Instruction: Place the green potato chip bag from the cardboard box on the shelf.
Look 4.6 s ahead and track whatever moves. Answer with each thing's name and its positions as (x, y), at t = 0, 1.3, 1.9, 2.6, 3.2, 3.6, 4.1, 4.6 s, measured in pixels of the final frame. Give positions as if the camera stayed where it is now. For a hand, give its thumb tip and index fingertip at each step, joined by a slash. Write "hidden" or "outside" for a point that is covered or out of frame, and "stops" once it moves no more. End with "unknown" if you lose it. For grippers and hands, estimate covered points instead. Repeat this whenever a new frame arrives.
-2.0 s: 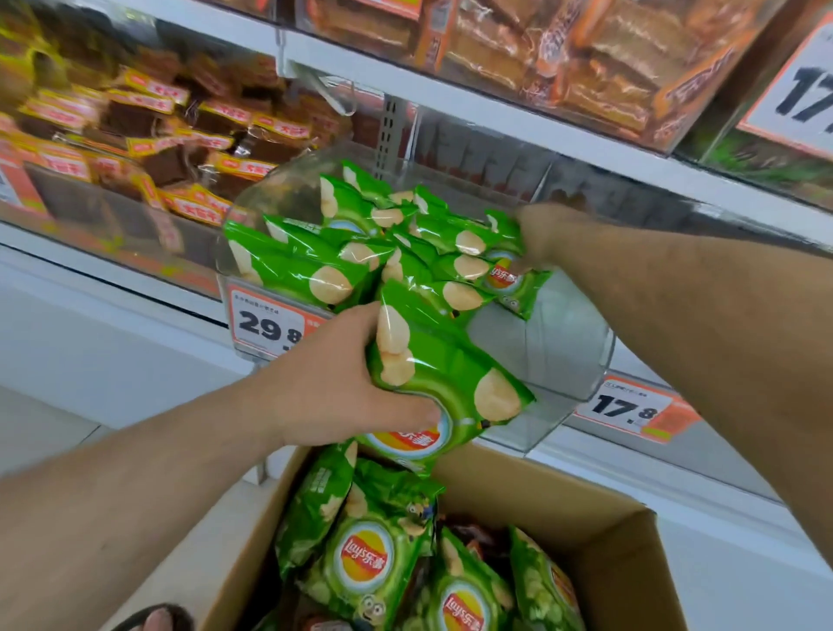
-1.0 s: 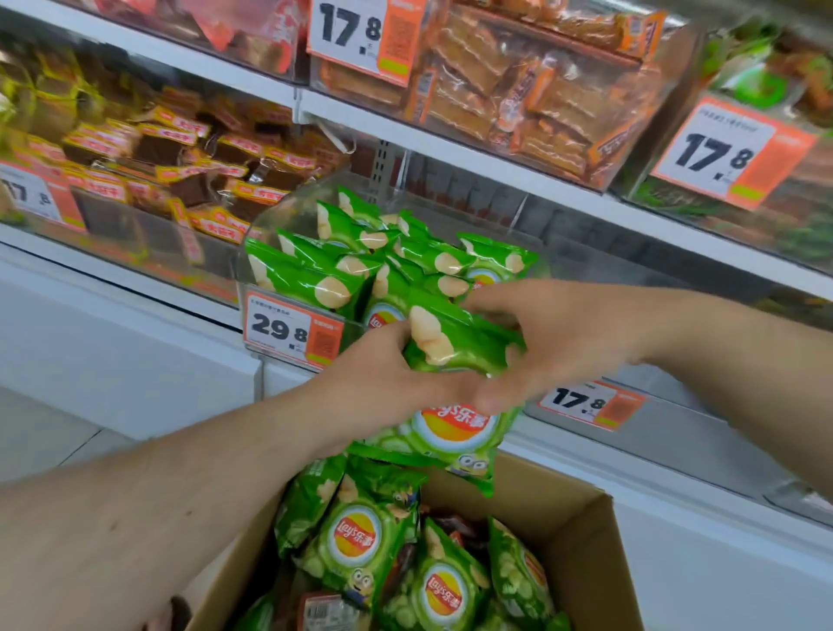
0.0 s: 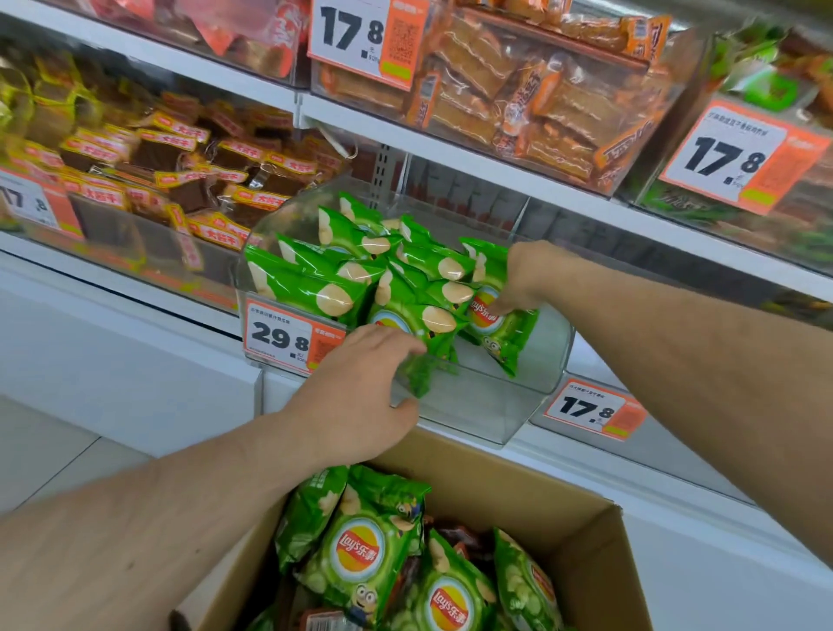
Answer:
green Lay's chip bag: (359, 550) (358, 565) (381, 534) (345, 515) (392, 480) (414, 509) (618, 317) (533, 313)
green Lay's chip bag: (449, 596) (449, 596) (449, 596) (436, 627) (450, 595) (491, 604) (546, 304) (499, 321)
left hand: (422, 390)/(430, 334) (406, 540)/(423, 511) (393, 523)/(349, 465) (370, 538)/(364, 470) (426, 494)/(425, 451) (452, 507)/(497, 453) (409, 392)/(428, 339) (413, 397)/(435, 327)
right hand: (483, 316)/(523, 289) (442, 540)/(453, 537) (379, 550)/(381, 549) outside/(455, 561) outside/(432, 492) (529, 627)/(460, 509) (540, 338)/(544, 229) (478, 322)/(478, 268)

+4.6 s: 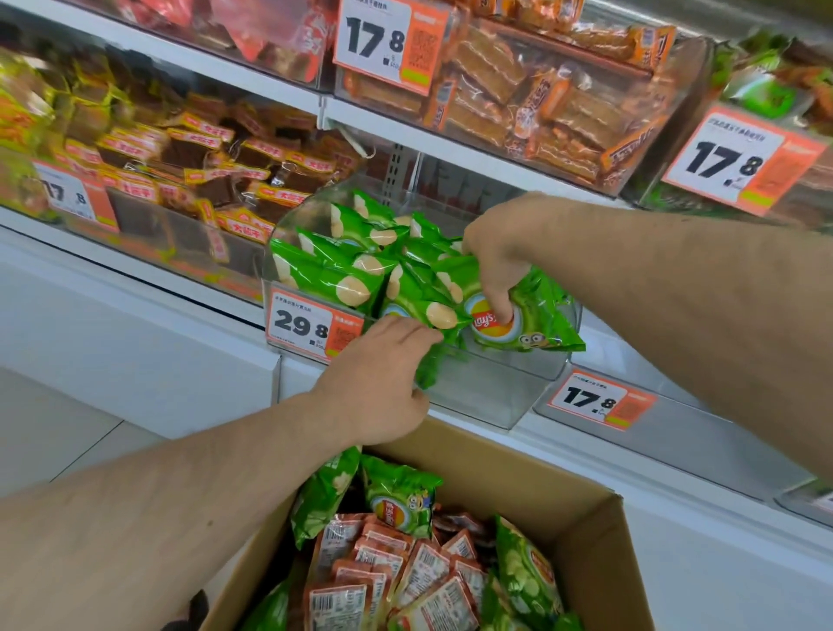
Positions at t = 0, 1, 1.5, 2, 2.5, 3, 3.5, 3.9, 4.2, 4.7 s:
green Lay's chip bag: (540, 306) hidden hidden (501, 297) stops
green Lay's chip bag: (508, 312) (492, 327) (488, 331) (496, 337) stops
green Lay's chip bag: outside outside outside outside outside (368, 488) (319, 484) (300, 475) (323, 497) (395, 567)
green Lay's chip bag: (398, 497) (398, 497) (398, 497) (398, 497) (398, 497) (398, 497) (400, 500) (413, 508) (459, 497) (489, 426)
left hand: (426, 381)/(447, 317) (428, 385)/(448, 318) (414, 407)/(440, 344) (407, 542)/(430, 503) (370, 512)/(376, 476) (385, 485)/(388, 460) (328, 479)/(337, 460) (317, 437)/(322, 463) (372, 485)/(374, 456) (436, 557)/(450, 474)
right hand: (488, 313)/(488, 263) (485, 344)/(502, 287) (482, 348)/(509, 295) (425, 609)/(440, 607) outside (388, 576)/(400, 514) (405, 505)/(442, 484) (429, 515)/(433, 488) (489, 502)/(481, 474) (506, 479)/(495, 451)

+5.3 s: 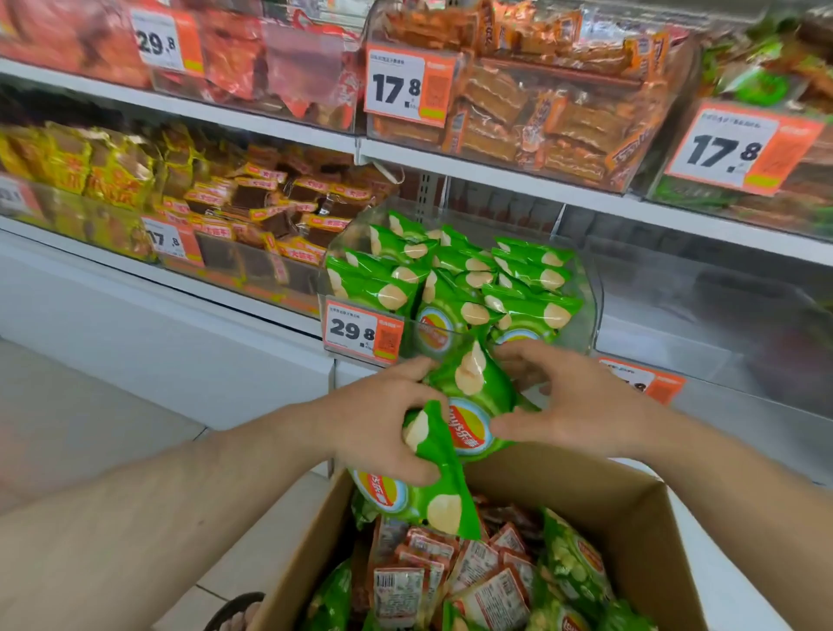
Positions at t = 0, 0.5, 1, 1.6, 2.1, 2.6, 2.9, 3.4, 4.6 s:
green Lay's chip bag: (410, 481) (341, 376) (345, 394) (335, 353) (335, 355) (347, 352) (345, 354) (346, 351) (354, 326)
green Lay's chip bag: (469, 401) (484, 263) (461, 250) (382, 257) (377, 275) (357, 279) (364, 279) (360, 281) hidden
left hand: (443, 477)/(444, 445) (362, 371)/(365, 331) (378, 388)/(377, 357) (350, 359)/(344, 331) (352, 350)/(351, 327) (358, 346)/(346, 330) (359, 347)/(351, 328) (360, 351)/(352, 328) (370, 311)/(361, 295)
right hand: (482, 430)/(484, 357) (487, 273)/(497, 222) (467, 256)/(475, 212) (393, 255)/(401, 218) (385, 264)/(371, 226) (358, 289)/(356, 254) (361, 292)/(371, 243) (368, 294)/(368, 266) (450, 274)/(444, 276)

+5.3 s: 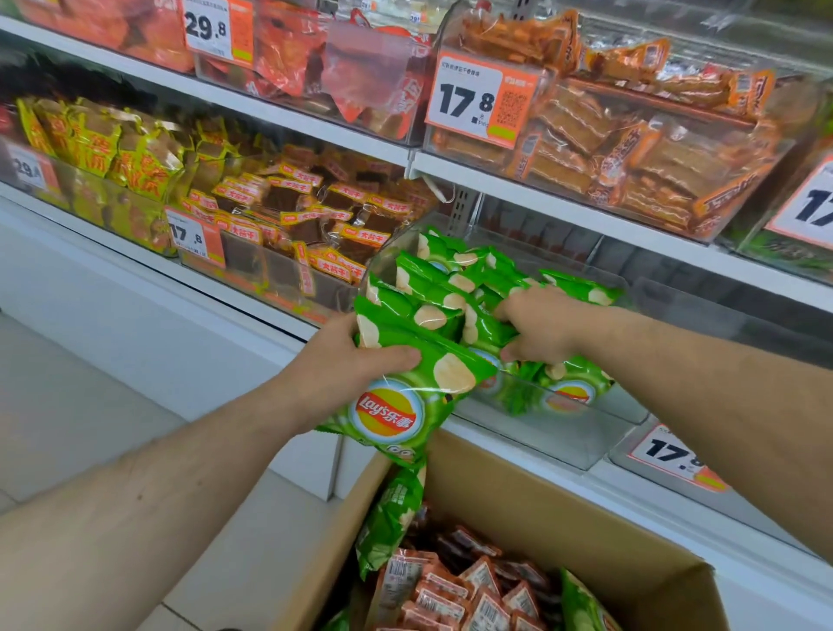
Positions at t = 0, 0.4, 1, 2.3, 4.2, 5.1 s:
green Lay's chip bag: (397, 394) (440, 394) (654, 297) (625, 360) (493, 335) (472, 355)
left hand: (416, 356)/(419, 343) (463, 352)/(465, 341) (478, 302)/(500, 297) (540, 327)/(526, 317) (482, 288)/(492, 290) (452, 359)/(436, 350)
right hand: (494, 355)/(511, 330) (465, 351)/(457, 289) (657, 302)/(661, 293) (650, 352)/(620, 336) (484, 337)/(504, 305) (457, 352)/(489, 325)

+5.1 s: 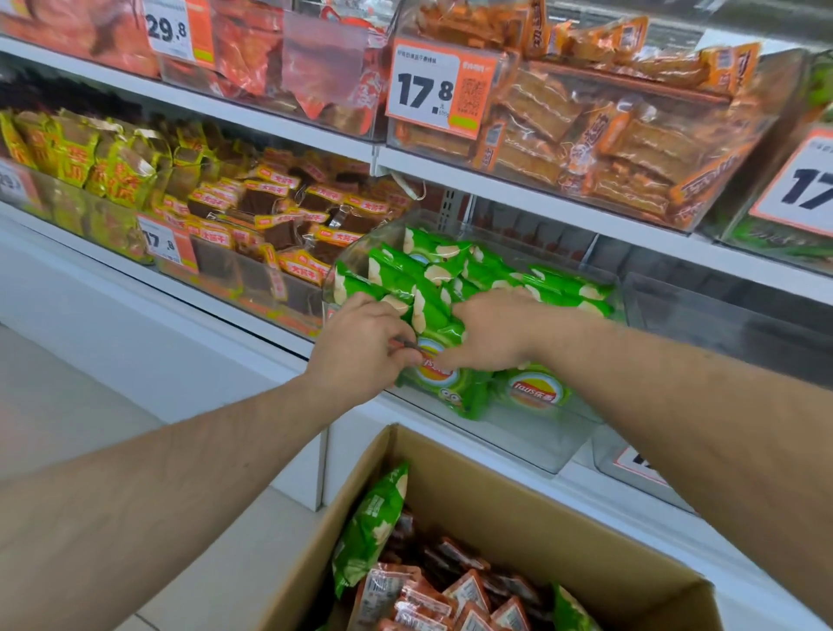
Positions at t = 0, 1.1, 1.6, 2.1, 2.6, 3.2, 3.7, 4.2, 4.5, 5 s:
green Lay's chip bag: (370, 528) (370, 528) (448, 532) (449, 564) (411, 536) (461, 563) (466, 427) (460, 426) (459, 425) (452, 374)
green Lay's chip bag: hidden hidden outside outside outside (578, 511) (630, 319) (545, 369) (526, 396) (548, 405)
left hand: (422, 363)/(407, 353) (384, 466)/(400, 465) (449, 610)/(439, 484) (434, 585)/(451, 549) (400, 574)/(422, 531) (418, 589)/(475, 534) (438, 461)/(465, 398) (428, 452)/(460, 387) (427, 451)/(457, 387) (426, 385)/(441, 329)
right hand: (425, 355)/(463, 326) (351, 558)/(406, 488) (455, 508)/(474, 534) outside outside/(547, 591) (613, 529)/(605, 488) (625, 335)/(651, 280) (546, 380)/(560, 329) (521, 415)/(532, 354) (475, 397)/(506, 322)

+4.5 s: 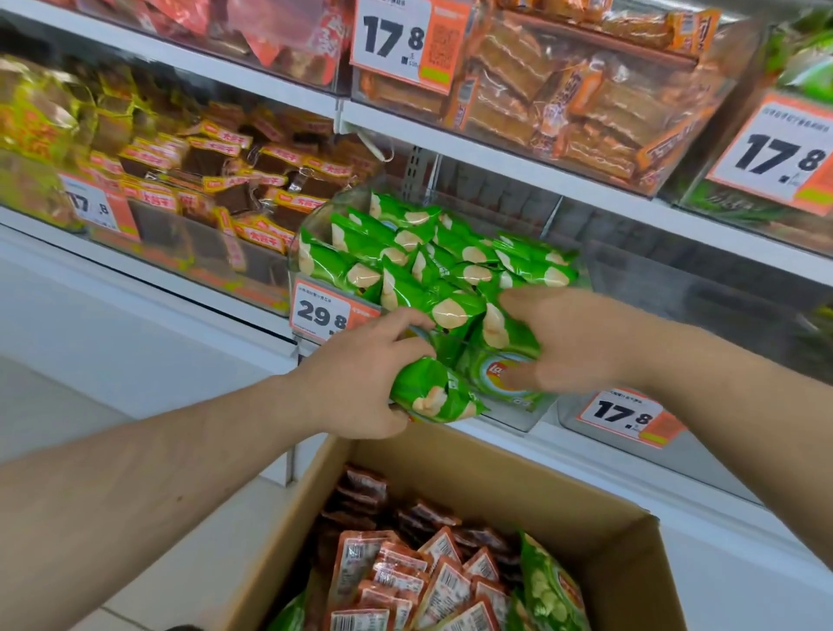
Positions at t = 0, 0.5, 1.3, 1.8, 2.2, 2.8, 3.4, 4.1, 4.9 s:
green Lay's chip bag: (433, 390) (425, 337) (370, 470) (352, 459) (379, 472) (409, 440) (406, 484) (420, 416) (504, 369)
green Lay's chip bag: (501, 358) (521, 365) (521, 365) (521, 365) (521, 365) (521, 365) (521, 365) (521, 365) hidden
green Lay's chip bag: hidden hidden outside (450, 608) (473, 474) (514, 416) (518, 481) (498, 404) hidden
left hand: (404, 417)/(431, 354) (403, 350)/(416, 294) (395, 476)/(386, 444) (375, 450)/(386, 451) (363, 476)/(410, 464) (408, 435)/(452, 424) (403, 509)/(445, 440) (446, 395)/(446, 357) (434, 321)/(441, 344)
right hand: (495, 377)/(504, 318) (454, 360)/(481, 286) outside (476, 608)/(464, 588) (477, 506)/(456, 469) (480, 441)/(471, 415) (486, 451)/(496, 434) (413, 439)/(434, 365) (526, 363)/(491, 333)

